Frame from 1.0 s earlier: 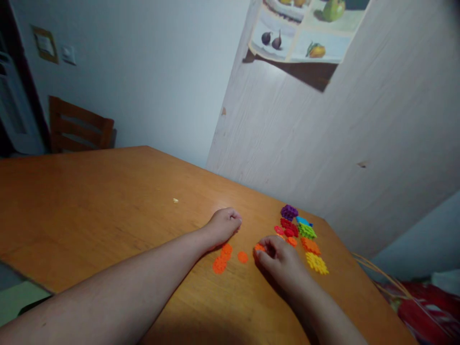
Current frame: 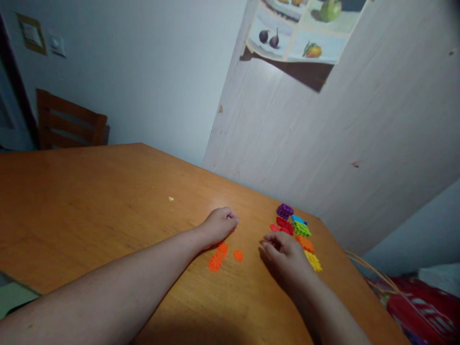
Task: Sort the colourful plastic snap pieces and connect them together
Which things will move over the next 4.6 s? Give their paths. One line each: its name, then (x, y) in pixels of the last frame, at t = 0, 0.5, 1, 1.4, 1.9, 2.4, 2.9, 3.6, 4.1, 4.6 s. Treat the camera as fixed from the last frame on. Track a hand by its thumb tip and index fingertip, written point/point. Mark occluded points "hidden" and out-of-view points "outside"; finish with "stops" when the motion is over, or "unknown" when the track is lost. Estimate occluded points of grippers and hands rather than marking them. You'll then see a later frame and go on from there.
small orange snap disc: (239, 255) (241, 257) (252, 238) (252, 238) (296, 234) hidden hidden hidden hidden hidden
small orange snap disc: hidden hidden hidden hidden hidden hidden hidden (264, 252) (266, 251) (253, 241)
left hand: (237, 223)/(238, 225) (239, 227)/(241, 228) (247, 242)/(246, 240) (247, 238)/(247, 238) (241, 224)/(239, 226) (240, 222)/(237, 224) (234, 209)/(232, 215) (237, 215)/(233, 220) (240, 217)/(236, 222) (251, 237)/(247, 242)
right hand: (265, 245)/(263, 245) (243, 263)/(244, 257) (250, 243)/(252, 240) (251, 245)/(250, 236) (292, 238)/(294, 235) (287, 237)/(289, 233) (222, 279)/(214, 256) (268, 257)/(266, 255) (268, 254)/(271, 252) (253, 248)/(254, 240)

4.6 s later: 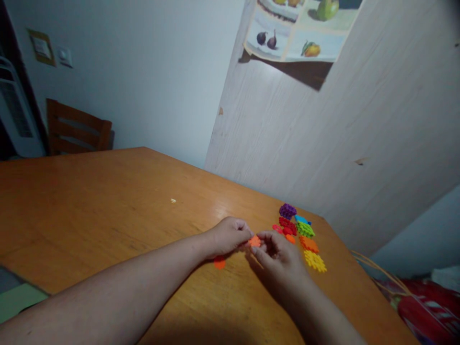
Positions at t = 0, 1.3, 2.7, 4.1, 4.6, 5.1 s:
small orange snap disc: (255, 249) (255, 249) (255, 249) (253, 239) (294, 233) hidden
left hand: (252, 237)/(248, 243) (246, 227)/(243, 232) (246, 229)/(242, 234) (248, 240)/(244, 243) (247, 229)/(245, 233) (243, 223)/(242, 226)
right hand: (254, 248)/(256, 241) (269, 245)/(269, 243) (269, 246)/(268, 245) (253, 246)/(253, 240) (292, 238)/(296, 236) (255, 249)/(251, 244)

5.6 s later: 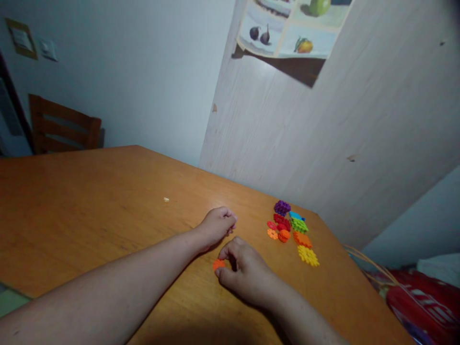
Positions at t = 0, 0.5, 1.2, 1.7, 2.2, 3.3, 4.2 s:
small orange snap disc: (218, 265) (246, 236) (266, 228) hidden hidden hidden hidden
left hand: (237, 220)/(234, 223) (244, 237)/(241, 237) (243, 227)/(239, 230) (238, 219)/(234, 224) (238, 222)/(235, 225) (183, 208)/(183, 204) (251, 238)/(249, 227)
right hand: (221, 271)/(222, 263) (250, 235)/(251, 238) (266, 232)/(266, 226) unknown

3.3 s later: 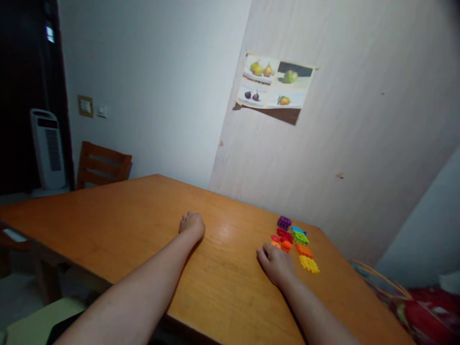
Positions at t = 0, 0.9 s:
left hand: (200, 224)/(200, 221) (258, 248)/(255, 238)
right hand: (260, 250)/(264, 259) (254, 252)/(251, 247)

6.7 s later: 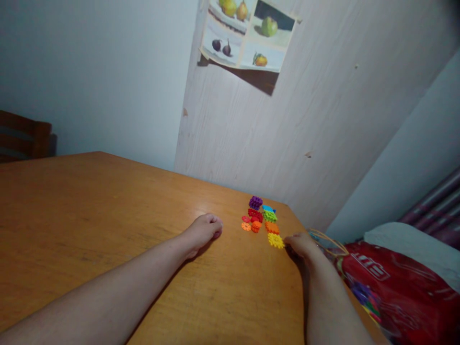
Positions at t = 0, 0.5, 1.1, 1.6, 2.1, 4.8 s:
stack of purple snap squares: (255, 203) (255, 203) (255, 203) (255, 203) (255, 203) (162, 193)
stack of green snap squares: (270, 217) (270, 217) (270, 217) (270, 217) (270, 217) (169, 203)
stack of red snap squares: (255, 215) (255, 215) (255, 215) (255, 215) (255, 215) (160, 217)
yellow snap square: (276, 241) (276, 241) (276, 241) (276, 241) (276, 241) (181, 242)
stack of orange snap discs: (256, 226) (256, 226) (256, 226) (256, 226) (256, 226) (165, 222)
left hand: (222, 229)/(221, 228) (220, 227)/(219, 226) (221, 230)/(222, 234) (227, 242)/(225, 240) (218, 250)/(216, 247) (61, 176)/(81, 188)

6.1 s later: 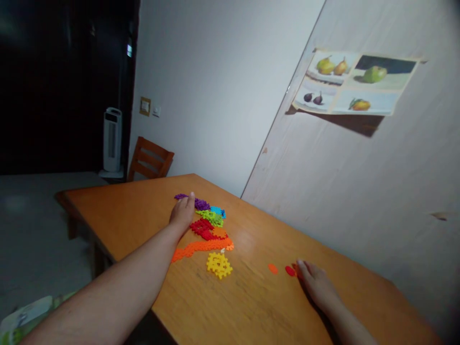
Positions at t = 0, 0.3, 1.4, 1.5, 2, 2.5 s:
yellow snap square: (219, 264) (219, 264) (224, 233) (226, 236) stops
small red snap disc: hidden (228, 239) hidden hidden (231, 229) (231, 229)
left hand: (192, 194)/(195, 205) (192, 195)/(196, 204) (202, 197)/(207, 206) (197, 195)/(202, 204) (191, 194)/(195, 204) (206, 253)/(203, 227)

